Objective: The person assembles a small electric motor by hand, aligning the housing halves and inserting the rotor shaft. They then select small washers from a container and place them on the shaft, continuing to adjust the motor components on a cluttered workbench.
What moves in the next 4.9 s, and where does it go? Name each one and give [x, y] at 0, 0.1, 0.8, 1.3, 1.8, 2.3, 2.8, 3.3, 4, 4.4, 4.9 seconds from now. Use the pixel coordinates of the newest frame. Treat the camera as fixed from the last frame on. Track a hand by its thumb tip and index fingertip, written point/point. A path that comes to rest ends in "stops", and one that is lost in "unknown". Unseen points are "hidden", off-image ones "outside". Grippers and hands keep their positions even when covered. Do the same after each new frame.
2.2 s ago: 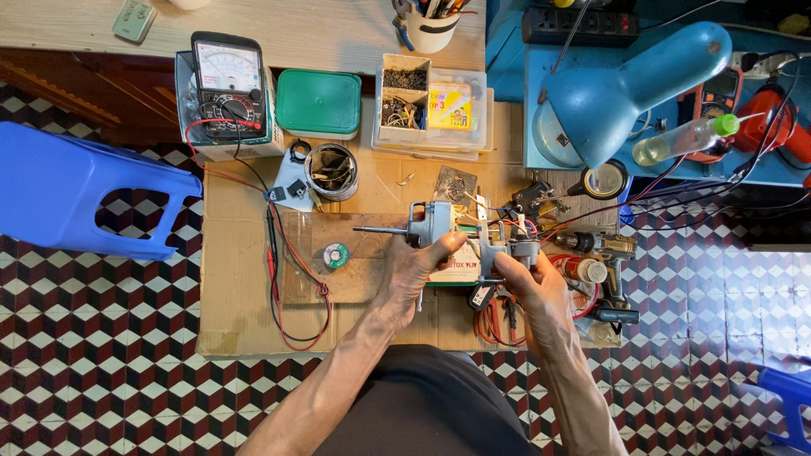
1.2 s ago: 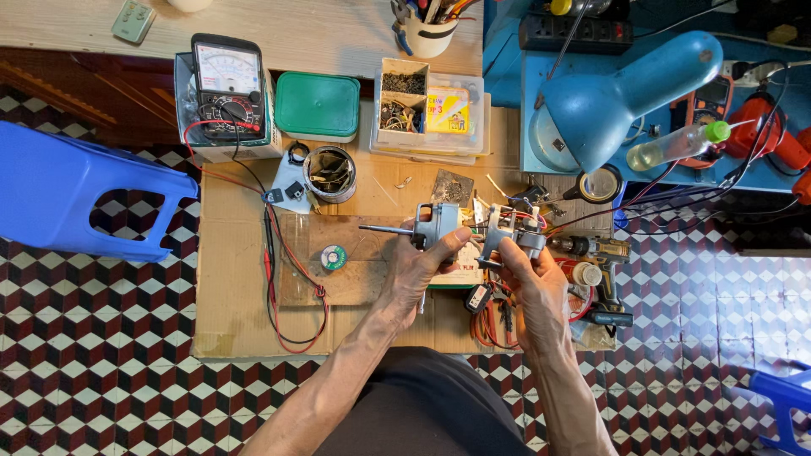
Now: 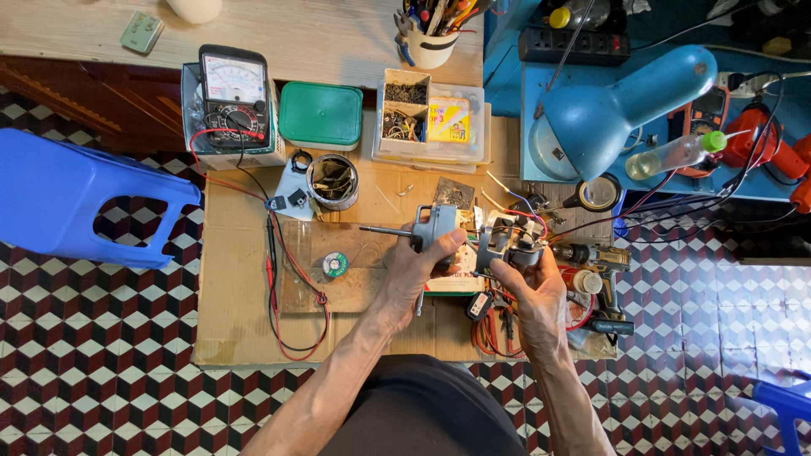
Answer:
grey motor front housing with stator and shaft: [436, 229] [438, 229] [446, 231] [456, 236] [438, 233] [432, 238] [437, 238] [442, 243] [437, 239] [439, 236] [423, 232]
motor rear housing with gearbox and wires: [507, 246] [511, 244] [534, 253] [534, 254] [516, 250] [499, 245] [500, 248] [495, 249] [489, 241] [485, 239] [462, 230]
left hand: [457, 243]/[448, 232] [460, 243]/[439, 220] [473, 255]/[443, 211] [488, 262]/[449, 212] [461, 247]/[440, 213] [443, 236]/[432, 211] [451, 239]/[436, 216] [457, 237]/[444, 215] [436, 214]/[444, 212] [443, 210]/[445, 210] [401, 199]/[445, 207]
right hand: [497, 269]/[509, 245] [499, 265]/[507, 244] [535, 272]/[528, 246] [546, 278]/[527, 253] [510, 271]/[512, 245] [491, 263]/[492, 240] [489, 266]/[491, 247] [487, 269]/[489, 245] [483, 255]/[483, 230] [479, 244]/[473, 234] [526, 269]/[517, 254]

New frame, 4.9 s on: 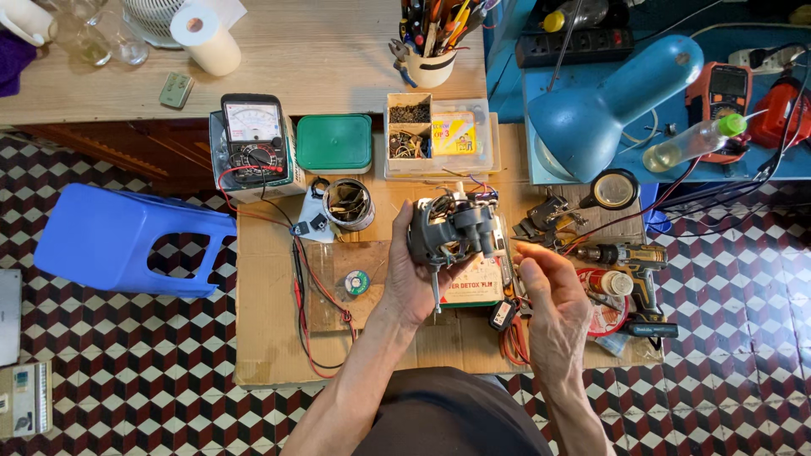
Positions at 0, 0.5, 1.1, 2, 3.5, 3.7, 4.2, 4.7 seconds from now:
grey motor front housing with stator and shaft: [428, 234] [451, 239] [495, 216] [495, 196] [477, 216] [471, 219] [477, 222] [469, 231]
motor rear housing with gearbox and wires: [466, 229] [498, 240] [537, 235] [534, 218] [521, 213] [521, 212] [515, 226] [509, 235]
left hand: [403, 205]/[449, 209] [445, 222]/[450, 212] [511, 216]/[493, 191] [513, 194]/[488, 175] [473, 195]/[485, 200] [462, 202]/[474, 217] [481, 205]/[481, 207] [477, 210]/[474, 219]
right hand: [531, 263]/[524, 248] [492, 258]/[512, 213] [524, 252]/[542, 210] [512, 237]/[539, 196] [496, 238]/[535, 186] [497, 236]/[537, 180] [501, 236]/[519, 205] [504, 234]/[493, 226]

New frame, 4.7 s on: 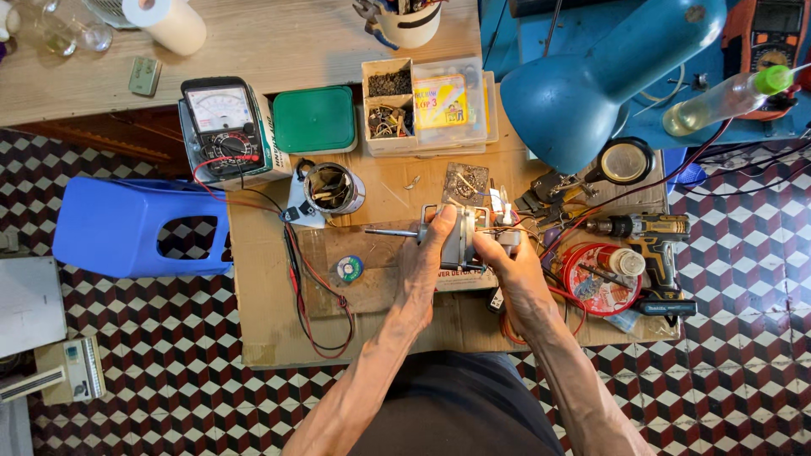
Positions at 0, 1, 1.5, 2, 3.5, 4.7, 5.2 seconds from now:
grey motor front housing with stator and shaft: [442, 236] [438, 242] [431, 246] [435, 246] [420, 240] [405, 230] [405, 213]
motor rear housing with gearbox and wires: [489, 237] [487, 242] [483, 246] [477, 244] [460, 239] [449, 225] [451, 209]
left hand: [445, 216]/[453, 218] [442, 224]/[443, 225] [431, 230]/[443, 228] [433, 224]/[449, 228] [429, 231]/[419, 217] [430, 230]/[388, 202] [419, 207]/[398, 194]
right hand: [480, 239]/[474, 225] [478, 248]/[481, 231] [465, 254]/[486, 230] [498, 238]/[484, 226] [471, 267]/[471, 264] [455, 255]/[462, 256] [453, 242]/[456, 239]

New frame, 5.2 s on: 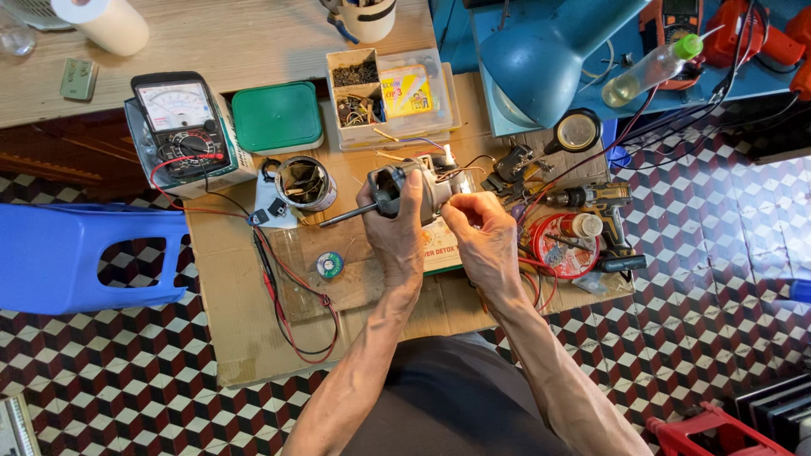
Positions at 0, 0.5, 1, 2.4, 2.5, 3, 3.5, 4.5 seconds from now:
grey motor front housing with stator and shaft: [398, 193] [394, 208] [392, 216] [403, 210] [397, 212] [409, 224] [417, 223] [418, 220]
motor rear housing with gearbox and wires: [440, 182] [430, 198] [424, 204] [439, 202] [433, 206] [441, 208] [447, 210] [449, 218]
left hand: [413, 181]/[387, 179] [396, 192]/[391, 194] [412, 211]/[377, 199] [401, 198]/[395, 193] [388, 196]/[401, 198] [385, 200]/[415, 204] [401, 198]/[427, 209] [418, 197]/[429, 206]
right hand: [448, 209]/[449, 209] [429, 230]/[439, 218] [425, 247]/[430, 232] [462, 230]/[446, 228] [482, 223]/[469, 213] [443, 235]/[441, 219] [449, 235]/[451, 221] [456, 243]/[457, 233]

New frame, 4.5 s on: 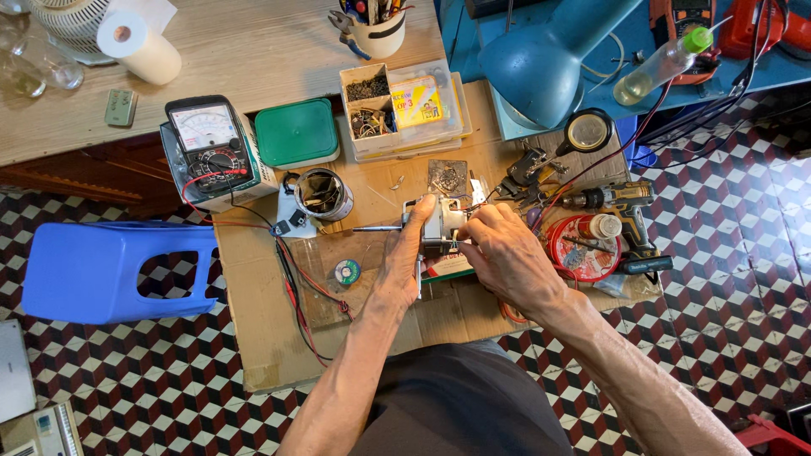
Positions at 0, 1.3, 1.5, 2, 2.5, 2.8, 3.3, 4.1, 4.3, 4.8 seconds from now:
grey motor front housing with stator and shaft: [426, 224] [431, 223] [431, 222] [433, 222] [435, 222] [436, 224] [437, 224] [436, 232] [436, 233] [440, 238]
motor rear housing with gearbox and wires: [456, 223] [462, 224] [463, 225] [465, 224] [467, 225] [467, 226] [467, 226] [465, 233] [466, 235] [469, 241]
left hand: [426, 202]/[437, 211] [444, 217]/[443, 219] [451, 223]/[446, 218] [451, 219]/[450, 216] [449, 220]/[449, 226] [447, 220]/[449, 221] [449, 220]/[452, 226] [447, 226]/[448, 230] [450, 233]/[450, 230] [456, 239]/[446, 230]
right hand: [462, 247]/[464, 238] [466, 252]/[474, 244] [468, 254]/[477, 245] [470, 255]/[475, 248] [471, 255]/[471, 246] [471, 257]/[472, 246] [471, 256]/[474, 250] [471, 259]/[472, 250] [471, 262]/[476, 254] [476, 266]/[475, 257]

